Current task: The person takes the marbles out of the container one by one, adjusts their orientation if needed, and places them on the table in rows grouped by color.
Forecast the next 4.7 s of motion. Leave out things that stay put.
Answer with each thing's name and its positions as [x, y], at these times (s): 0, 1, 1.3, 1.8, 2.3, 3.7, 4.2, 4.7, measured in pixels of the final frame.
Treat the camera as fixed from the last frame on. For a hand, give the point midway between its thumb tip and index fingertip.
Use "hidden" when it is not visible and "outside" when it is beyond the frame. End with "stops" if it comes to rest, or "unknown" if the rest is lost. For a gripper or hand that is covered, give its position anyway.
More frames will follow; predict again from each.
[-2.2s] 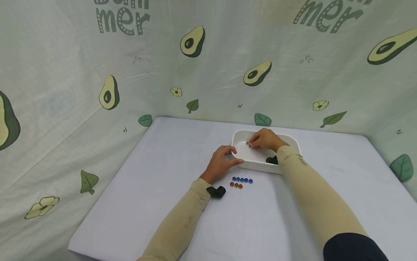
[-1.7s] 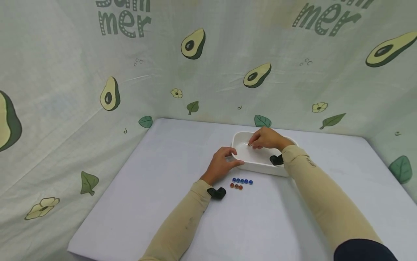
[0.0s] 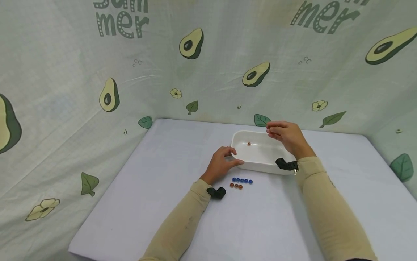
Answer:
amber glass marble: [268, 130] [270, 140] [271, 146] [274, 149] [277, 153] [248, 181] [249, 185] [248, 186]
right hand: [272, 126] [275, 139] [276, 143] [279, 148] [279, 152] [250, 182] [250, 190] [250, 191]

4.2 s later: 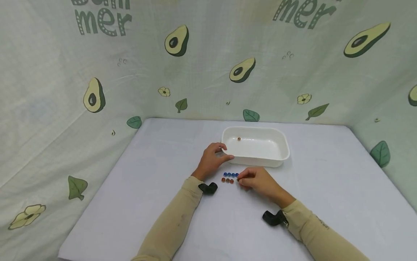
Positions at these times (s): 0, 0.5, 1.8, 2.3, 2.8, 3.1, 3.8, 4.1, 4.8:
right hand: [240, 184] [239, 185] [238, 185] [238, 184] [238, 184] [239, 184] [239, 184] [239, 184] [243, 175]

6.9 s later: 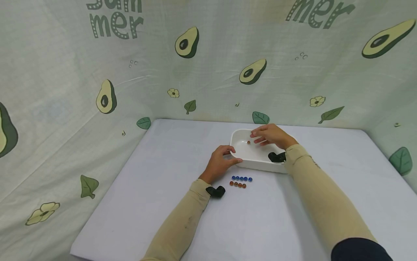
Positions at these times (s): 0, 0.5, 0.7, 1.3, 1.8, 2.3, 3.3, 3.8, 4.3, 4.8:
amber glass marble: [248, 142] [248, 142] [248, 143] [245, 145] [245, 147] [245, 146] [255, 136] [260, 133] [263, 137] [262, 142]
right hand: [255, 134] [252, 140] [251, 143] [248, 145] [247, 148] [248, 147] [257, 131] [263, 129] [266, 137] [265, 142]

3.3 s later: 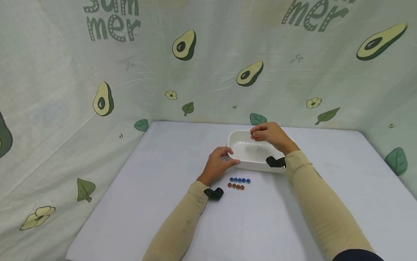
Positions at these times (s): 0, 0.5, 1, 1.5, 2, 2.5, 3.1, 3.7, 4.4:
amber glass marble: [252, 137] [257, 135] [260, 138] [259, 143] [259, 155] [255, 173] [251, 184] [249, 186] [248, 186]
right hand: [254, 133] [260, 130] [263, 138] [262, 143] [263, 157] [258, 175] [254, 187] [251, 189] [250, 191]

